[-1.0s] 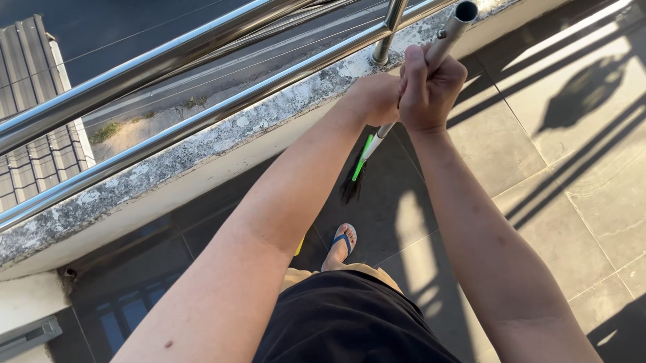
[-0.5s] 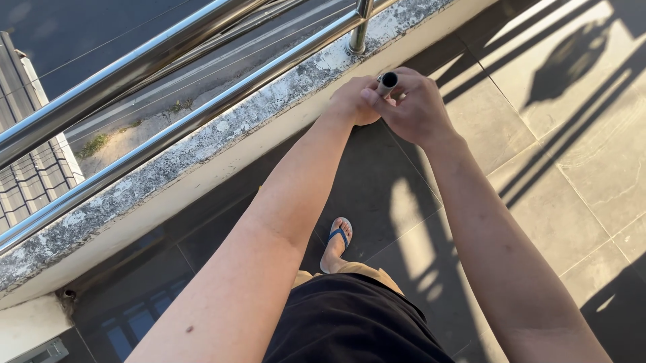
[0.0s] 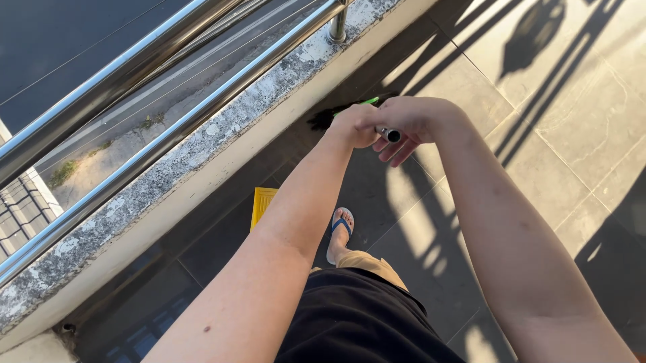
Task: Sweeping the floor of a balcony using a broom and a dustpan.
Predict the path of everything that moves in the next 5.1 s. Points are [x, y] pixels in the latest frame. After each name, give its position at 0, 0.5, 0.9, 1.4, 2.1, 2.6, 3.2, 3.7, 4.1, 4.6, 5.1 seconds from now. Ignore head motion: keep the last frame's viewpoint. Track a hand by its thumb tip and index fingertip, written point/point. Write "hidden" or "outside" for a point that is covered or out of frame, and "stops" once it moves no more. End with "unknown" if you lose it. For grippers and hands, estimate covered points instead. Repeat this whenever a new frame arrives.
green broom with black bristles and metal handle: [382, 125] [320, 175] [304, 198] [316, 211] [279, 247] [241, 280] [257, 246] [263, 252] [253, 283] [260, 252] [276, 247]
yellow long-handled dustpan: [264, 207] [219, 248] [217, 256] [239, 258] [207, 291] [173, 272] [174, 268] [178, 266] [171, 269] [171, 276] [188, 274]
left hand: [378, 134]/[382, 129] [250, 255]/[240, 245] [251, 282]/[254, 275] [261, 267]/[250, 259] [228, 263]/[222, 257] [209, 270]/[206, 259] [211, 257]/[207, 251] [210, 264]/[208, 251] [210, 269]/[206, 250] [207, 276]/[201, 254] [220, 272]/[216, 259]
right hand: [359, 123]/[372, 138] [339, 212]/[341, 215] [317, 233]/[319, 231] [326, 255]/[331, 231] [295, 287]/[294, 278] [257, 320]/[267, 293] [261, 282]/[270, 268] [278, 299]/[287, 272] [266, 332]/[278, 301] [270, 294]/[280, 282] [286, 284]/[295, 280]

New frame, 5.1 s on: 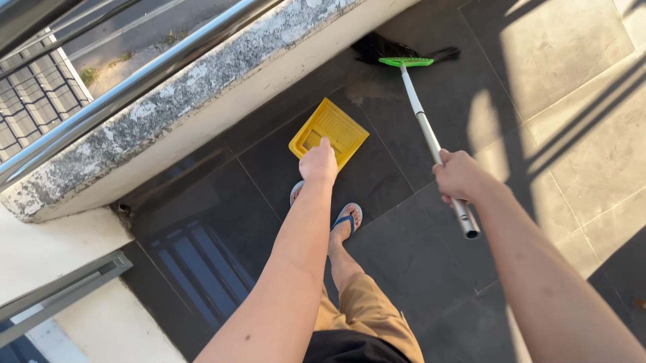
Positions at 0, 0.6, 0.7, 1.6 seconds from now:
green broom with black bristles and metal handle: [424, 125] [435, 182] [438, 186] [431, 155]
yellow long-handled dustpan: [329, 136] [326, 142] [325, 143] [333, 153]
left hand: [328, 158]/[322, 145] [326, 158]/[322, 143] [326, 159]/[322, 143] [320, 173]/[320, 158]
right hand: [434, 167]/[436, 168] [466, 225]/[461, 194] [478, 228]/[469, 197] [431, 184]/[433, 179]

